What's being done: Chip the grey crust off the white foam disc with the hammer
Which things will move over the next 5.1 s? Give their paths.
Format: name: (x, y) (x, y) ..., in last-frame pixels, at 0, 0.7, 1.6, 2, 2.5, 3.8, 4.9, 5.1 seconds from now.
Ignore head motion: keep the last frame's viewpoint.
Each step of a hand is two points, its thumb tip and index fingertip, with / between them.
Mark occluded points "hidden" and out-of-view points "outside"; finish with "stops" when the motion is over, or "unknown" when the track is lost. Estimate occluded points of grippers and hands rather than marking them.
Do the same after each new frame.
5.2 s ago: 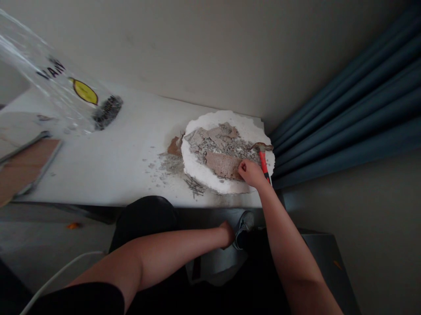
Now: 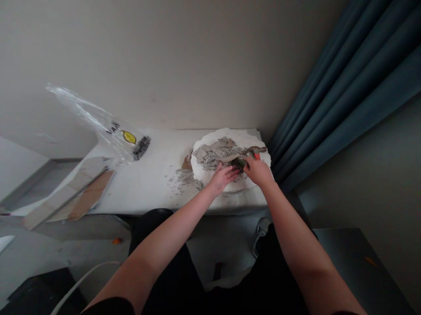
left hand: (233, 168)/(225, 160) (244, 181)/(245, 176) (240, 165)/(237, 162) (241, 178)/(240, 177) (243, 185)/(245, 178) (232, 170)/(238, 164) (222, 158)/(223, 154) (226, 162)/(231, 159)
right hand: (247, 166)/(245, 162) (255, 163)/(254, 159) (249, 164)/(247, 161) (251, 162)/(249, 159) (251, 162)/(249, 158) (255, 159)/(253, 155) (246, 165)/(243, 161) (245, 164)/(242, 159)

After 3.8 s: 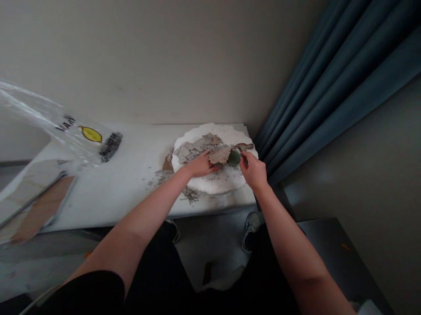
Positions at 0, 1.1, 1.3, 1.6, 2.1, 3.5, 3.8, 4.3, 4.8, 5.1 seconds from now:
brown-grey crust slab with green backing: (224, 156) (217, 167) (212, 169) (215, 167) (205, 166) (210, 175) stops
left hand: (219, 170)/(225, 163) (206, 159)/(208, 153) (211, 162)/(217, 159) (212, 162)/(219, 161) (205, 162)/(203, 160) (170, 185)/(168, 185) (186, 201)/(186, 198) (184, 201)/(188, 196) (187, 199)/(189, 198) (211, 192)/(211, 192)
right hand: (242, 158)/(240, 154) (233, 165)/(230, 160) (231, 165)/(228, 159) (233, 165)/(231, 158) (231, 171)/(225, 167) (230, 171)/(229, 164) (232, 172)/(231, 165) (233, 173)/(231, 167) (238, 172)/(238, 166) (235, 176)/(236, 171)

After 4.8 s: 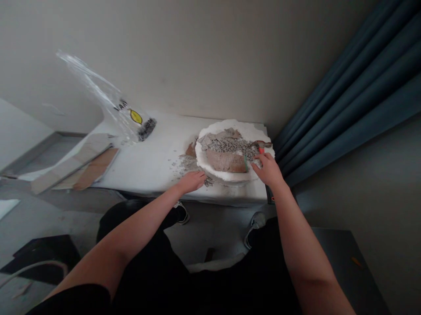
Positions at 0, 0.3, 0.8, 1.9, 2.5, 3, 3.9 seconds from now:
red and black claw hammer: (262, 150) (262, 150) (262, 150) (262, 150) (261, 158) (262, 158) (239, 156)
thin metal nail: hidden (228, 174) (239, 155) stops
left hand: (203, 182)/(204, 183) (227, 177)/(226, 178) (237, 158)/(236, 160) (233, 162)/(233, 162) (232, 162)/(233, 163) (232, 163)/(233, 163) (233, 164)/(234, 153)
right hand: (253, 165)/(254, 159) (250, 167)/(251, 163) (246, 161)/(249, 155) (261, 165)/(262, 163) (261, 176)/(265, 169) (264, 173)/(267, 165) (254, 187)/(256, 169)

